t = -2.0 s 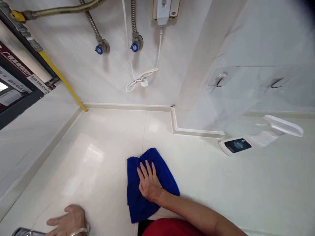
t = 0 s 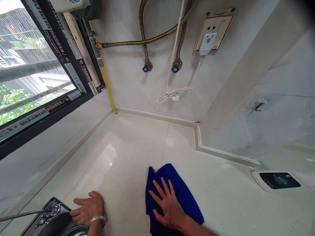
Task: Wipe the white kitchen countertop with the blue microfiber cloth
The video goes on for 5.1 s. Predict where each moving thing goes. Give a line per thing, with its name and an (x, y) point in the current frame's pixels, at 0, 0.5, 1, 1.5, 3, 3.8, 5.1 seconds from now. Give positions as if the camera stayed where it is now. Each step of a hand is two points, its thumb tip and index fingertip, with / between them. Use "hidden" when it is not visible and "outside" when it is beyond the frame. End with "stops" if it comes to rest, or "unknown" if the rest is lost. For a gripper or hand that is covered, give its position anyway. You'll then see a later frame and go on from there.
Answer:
blue microfiber cloth: (171, 199) (129, 198) (128, 165) (159, 141) (182, 146) (157, 134) (130, 203)
right hand: (157, 213)/(148, 192) (118, 221)/(108, 206) (118, 173)/(115, 164) (150, 141)/(149, 135) (173, 143)/(176, 136) (149, 133)/(153, 126) (124, 231)/(112, 212)

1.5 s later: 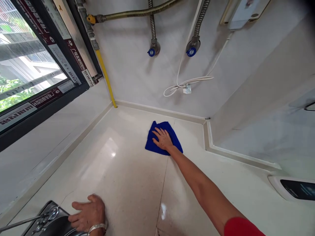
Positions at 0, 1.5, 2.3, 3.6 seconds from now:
blue microfiber cloth: (163, 138) (189, 144) (161, 131) (132, 210)
right hand: (154, 139)/(153, 132) (179, 141)/(182, 133) (152, 129)/(157, 122) outside/(113, 221)

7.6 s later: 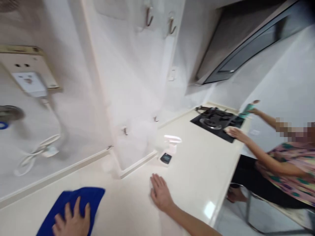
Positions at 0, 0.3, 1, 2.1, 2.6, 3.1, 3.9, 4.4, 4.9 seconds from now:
blue microfiber cloth: hidden (60, 220) (93, 179) (125, 231) outside outside outside outside outside

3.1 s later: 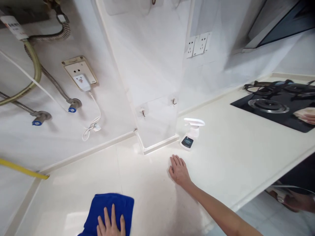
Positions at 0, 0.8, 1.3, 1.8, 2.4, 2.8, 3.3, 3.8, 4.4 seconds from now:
blue microfiber cloth: (109, 215) (153, 191) (144, 234) outside (126, 221) (155, 219) (138, 199) (125, 183) (181, 202)
left hand: (118, 217)/(111, 206) (165, 193)/(163, 179) outside/(153, 227) outside (142, 213)/(134, 199) (171, 225)/(167, 205) unknown
right hand: (172, 167)/(171, 158) (172, 165)/(171, 157) (174, 167)/(171, 159) (174, 167)/(172, 159) (174, 167)/(171, 158) (173, 166)/(171, 158) (198, 181)/(190, 168) (208, 187)/(201, 171) (210, 186)/(202, 172)

